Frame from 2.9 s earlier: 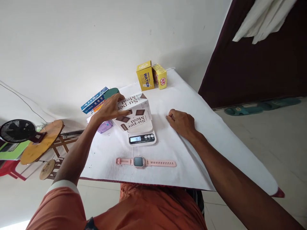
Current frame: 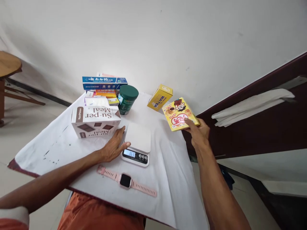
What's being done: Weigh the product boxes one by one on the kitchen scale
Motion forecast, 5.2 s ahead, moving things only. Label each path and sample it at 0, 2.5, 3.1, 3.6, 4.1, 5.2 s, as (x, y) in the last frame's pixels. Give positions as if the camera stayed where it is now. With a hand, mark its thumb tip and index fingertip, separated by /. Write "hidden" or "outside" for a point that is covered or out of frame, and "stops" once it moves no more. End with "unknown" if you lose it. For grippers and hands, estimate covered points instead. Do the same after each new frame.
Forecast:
yellow WATER box: (160, 98) (160, 98) (160, 98) (160, 98) (157, 116) (146, 127)

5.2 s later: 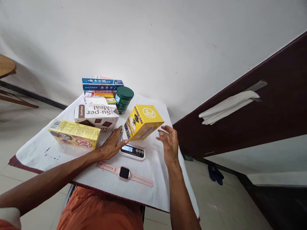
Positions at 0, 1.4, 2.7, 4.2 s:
yellow WATER box: (142, 123) (134, 85) (129, 88) (129, 88)
green canister: (123, 100) (123, 100) (133, 97) (143, 123)
right hand: (160, 131)/(165, 125) (128, 86)/(137, 84) (131, 95)/(145, 88) (132, 133)/(144, 119)

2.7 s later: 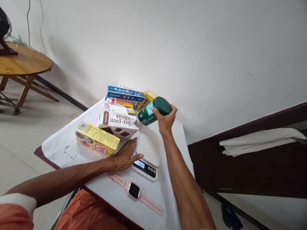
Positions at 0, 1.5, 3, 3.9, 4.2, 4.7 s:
green canister: (154, 111) (162, 142) (185, 128) (183, 123) (182, 121) (182, 121)
left hand: (142, 155)/(137, 139) (137, 152)/(137, 137) (138, 159)/(138, 140) (139, 158)/(138, 139) (142, 157)/(139, 138) (141, 159)/(138, 140)
right hand: (152, 109)/(168, 104) (149, 149)/(162, 137) (174, 130)/(187, 132) unknown

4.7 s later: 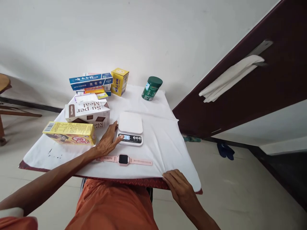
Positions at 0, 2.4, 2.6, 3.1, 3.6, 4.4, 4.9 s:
yellow cartoon snack box: (70, 134) (97, 115) (143, 109) (139, 119) (142, 112) (141, 86) (122, 78)
left hand: (123, 135)/(118, 121) (119, 135)/(120, 129) (119, 135)/(117, 125) (119, 134)/(116, 123) stops
right hand: (167, 176)/(161, 178) (113, 133)/(119, 117) (149, 120)/(159, 110) (144, 129)/(154, 115) (146, 121)/(149, 118) (136, 91)/(143, 91) (123, 90)/(127, 88)

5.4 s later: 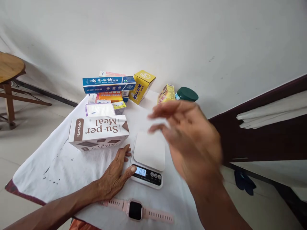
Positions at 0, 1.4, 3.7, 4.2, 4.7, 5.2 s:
white Su-per Meal box: (99, 132) (99, 132) (99, 132) (99, 132) (100, 136) (134, 131)
yellow WATER box: (141, 86) (168, 115) hidden (193, 110) stops
right hand: (160, 120)/(158, 105) (163, 126)/(172, 110) unknown

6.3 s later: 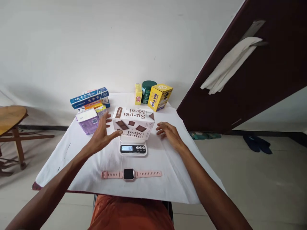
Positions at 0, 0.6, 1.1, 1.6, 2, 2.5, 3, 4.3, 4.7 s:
white Su-per Meal box: (134, 123) (138, 104) (150, 103) stops
purple and white pack: (88, 121) (88, 121) (88, 121) (88, 121) (88, 121) (88, 121) (91, 121) (129, 125) (123, 96)
left hand: (121, 131)/(110, 111) (131, 112)/(129, 104) (142, 103)/(144, 98) (142, 104)/(138, 102) (142, 100)/(138, 99) (137, 112)/(135, 104) (92, 124)/(83, 109) (130, 131)/(124, 113) (124, 98)/(115, 92)
right hand: (159, 122)/(158, 127) (159, 124)/(159, 130) (160, 123)/(159, 122) (158, 126)/(158, 121) (157, 126)/(157, 122) (156, 128)/(156, 127) (156, 129)/(156, 129) (158, 128)/(157, 129) (159, 128)/(157, 129)

